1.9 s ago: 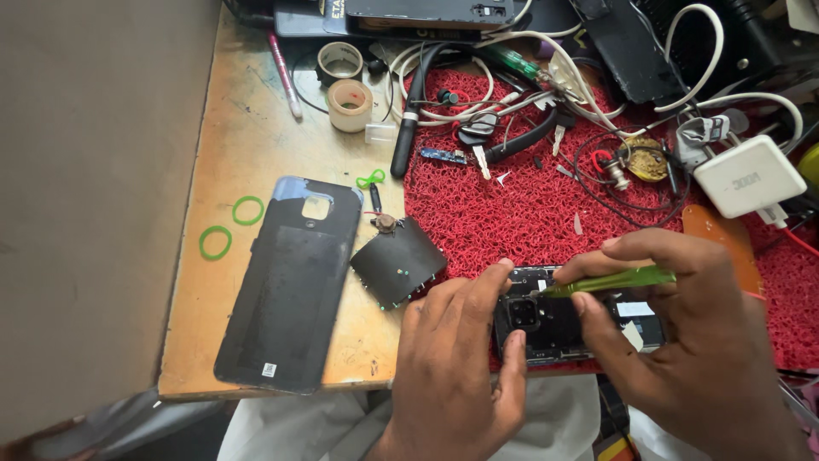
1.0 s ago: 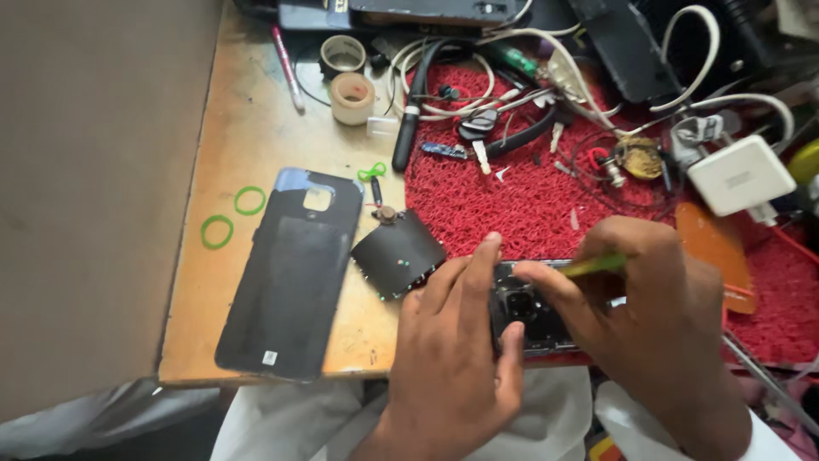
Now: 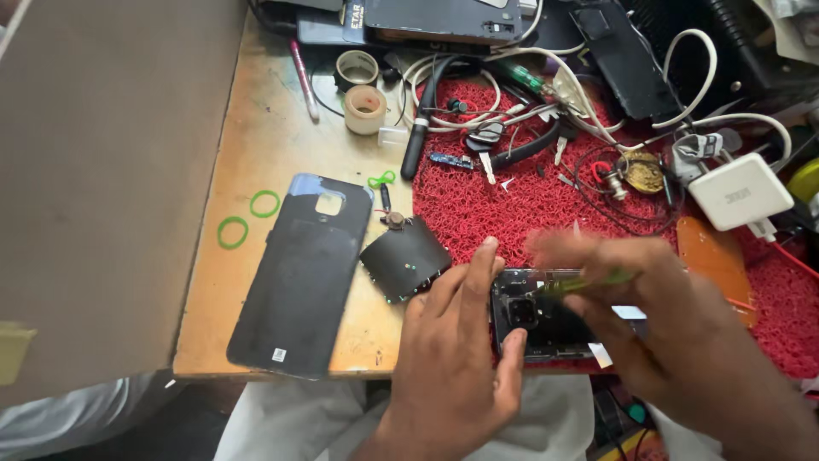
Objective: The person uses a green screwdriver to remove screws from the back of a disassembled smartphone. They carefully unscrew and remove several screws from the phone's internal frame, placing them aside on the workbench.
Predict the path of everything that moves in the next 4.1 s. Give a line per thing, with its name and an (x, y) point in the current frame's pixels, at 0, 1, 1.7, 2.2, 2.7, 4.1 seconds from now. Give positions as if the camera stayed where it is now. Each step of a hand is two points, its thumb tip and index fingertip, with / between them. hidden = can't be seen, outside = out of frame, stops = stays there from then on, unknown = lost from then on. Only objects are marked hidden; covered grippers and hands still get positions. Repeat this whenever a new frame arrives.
green screwdriver: (589, 280) (556, 255) (629, 179) (421, 265) (511, 270) (450, 260)
curved black screw-holder sheet: (406, 259) (406, 259) (406, 259) (406, 259) (406, 259) (389, 234)
left hand: (520, 340)/(483, 240) (510, 326)/(474, 236) (523, 331)/(507, 269) (540, 319)/(521, 283) (432, 322)/(401, 255) (390, 272)/(368, 201)
right hand: (555, 306)/(596, 259) (534, 283)/(553, 235) (577, 209)/(574, 172) (434, 290)/(398, 245) (482, 285)/(468, 251) (426, 249)/(404, 216)

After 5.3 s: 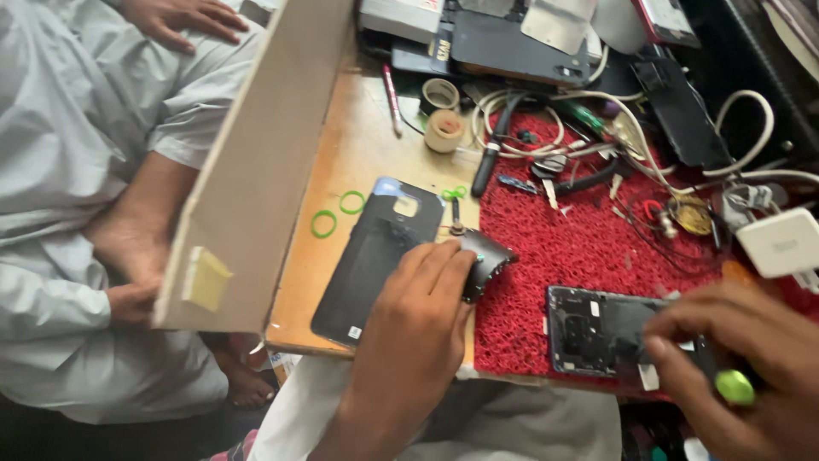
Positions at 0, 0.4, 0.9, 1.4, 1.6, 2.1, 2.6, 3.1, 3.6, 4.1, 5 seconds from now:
green screwdriver: (732, 384) outside outside outside (700, 460) (701, 454) (705, 459) (708, 442) (698, 374) (675, 365) (652, 369)
left hand: (467, 305)/(468, 251) (553, 450)/(571, 427) (582, 444)/(579, 429) (573, 431)/(569, 422) (575, 431)/(567, 423) (575, 429)/(566, 420) (576, 428)/(566, 420) (583, 424)/(572, 408) (558, 387)/(547, 330) (560, 389)/(553, 333) (558, 388)/(557, 336)
right hand: (640, 337)/(641, 324) outside/(601, 458) outside/(663, 447) (796, 441)/(723, 435) (790, 421)/(711, 426) (788, 425)/(702, 430) (803, 434)/(688, 438) (738, 431)/(685, 427) (665, 369)/(739, 351) (649, 358)/(710, 338) (625, 379)/(674, 346)

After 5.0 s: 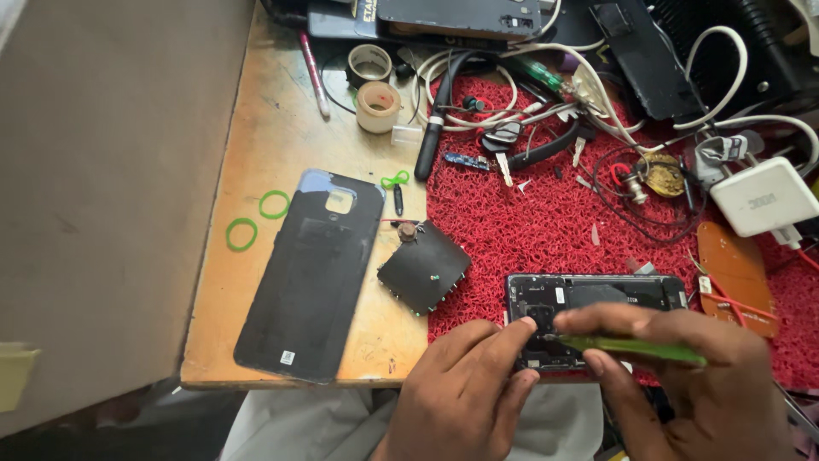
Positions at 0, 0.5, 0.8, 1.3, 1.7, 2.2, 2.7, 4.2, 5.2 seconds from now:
green screwdriver: (627, 346) (615, 343) (605, 340) (615, 334) (586, 341) (579, 342) (620, 330) hidden (706, 454)
left hand: (529, 378)/(522, 324) (522, 386)/(524, 359) (528, 386)/(526, 360) (528, 386)/(525, 361) (525, 386)/(524, 359) (521, 386)/(523, 362) (526, 389)/(525, 365) outside (560, 454)/(549, 437)
right hand: (600, 359)/(649, 320) (570, 352)/(629, 318) (562, 348)/(612, 315) (556, 347)/(620, 312) (580, 362)/(619, 322) (590, 359)/(608, 333) (597, 343)/(649, 308) unknown

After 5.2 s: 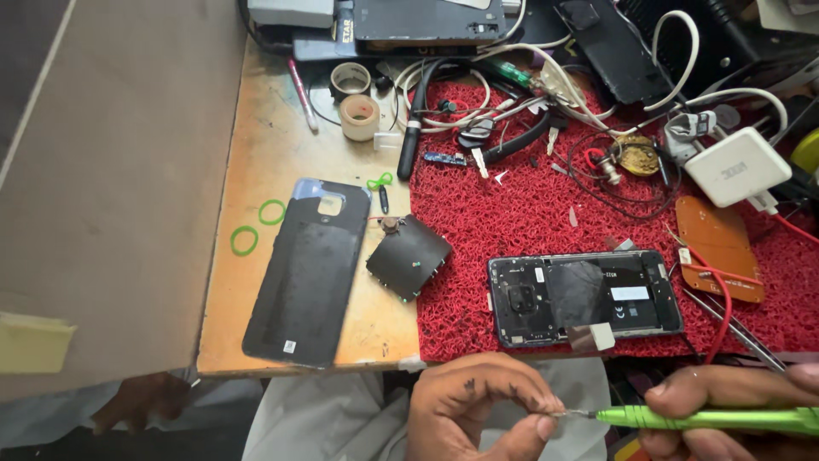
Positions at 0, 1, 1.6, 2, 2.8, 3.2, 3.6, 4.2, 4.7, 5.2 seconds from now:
green screwdriver: (697, 419) (657, 441) (644, 319) (662, 333) (668, 337) (623, 301) (609, 300) (580, 313) (576, 332) (595, 307)
left hand: (549, 423)/(538, 408) (550, 427)/(542, 411) (512, 367)/(502, 353) (509, 360)/(497, 350) (517, 369)/(499, 344) (527, 373)/(519, 351) (522, 373)/(516, 356) (507, 375)/(519, 347) stops
right hand: outside/(665, 411) (721, 459)/(686, 428) (634, 344)/(671, 286) (654, 330)/(659, 290) (662, 337)/(706, 268) (609, 320)/(646, 258) (600, 319)/(631, 259) (557, 320)/(599, 275) (536, 338)/(576, 317) (558, 325)/(608, 306)

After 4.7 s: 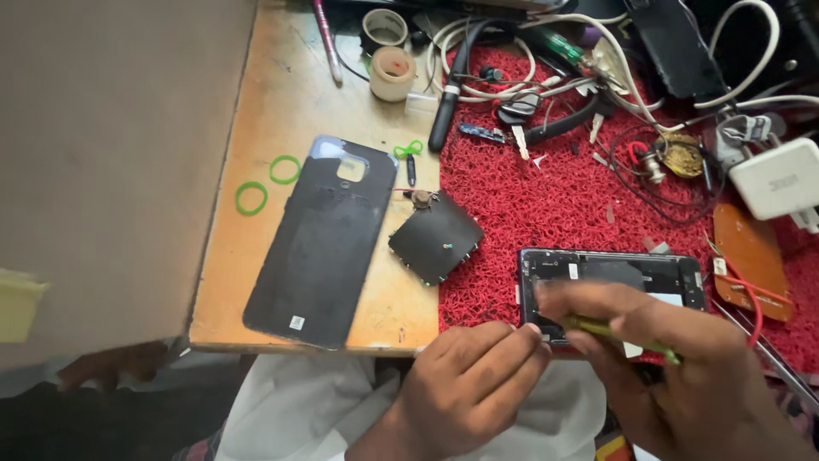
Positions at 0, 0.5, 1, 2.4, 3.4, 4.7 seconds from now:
green screwdriver: (614, 336) (627, 310) (599, 315) (791, 274) hidden (475, 251)
left hand: (523, 373)/(542, 348) (525, 370)/(543, 347) (530, 366)/(541, 349) (514, 366)/(533, 345) (495, 384)/(506, 382) (441, 288)/(408, 235)
right hand: (566, 337)/(618, 320) (582, 324)/(642, 310) (535, 318)/(564, 297) (741, 305)/(749, 268) (596, 439)/(555, 396) (468, 272)/(463, 246)

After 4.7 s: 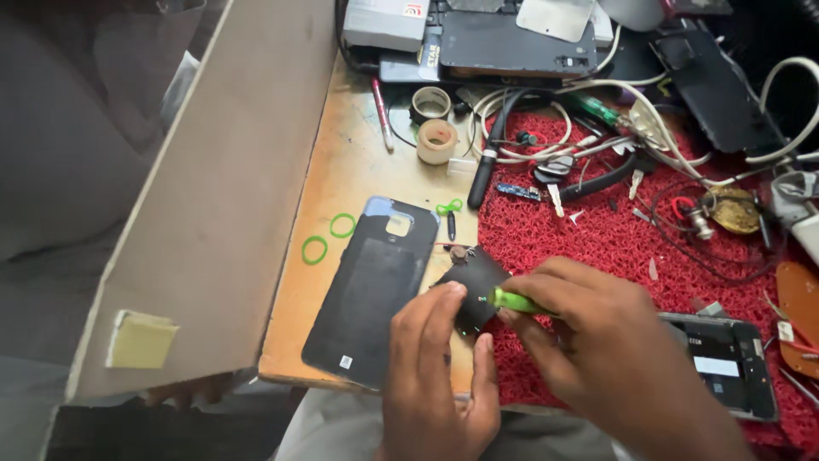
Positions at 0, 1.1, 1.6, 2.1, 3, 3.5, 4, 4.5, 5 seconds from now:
green screwdriver: (518, 302) (698, 386) outside outside outside outside outside outside outside
left hand: (485, 337)/(453, 286) (571, 407)/(573, 384) outside outside outside outside (744, 443)/(739, 387) (738, 458)/(728, 377) outside/(731, 379)
right hand: (512, 323)/(506, 297) (669, 426)/(666, 408) outside outside outside outside outside outside (781, 337)/outside

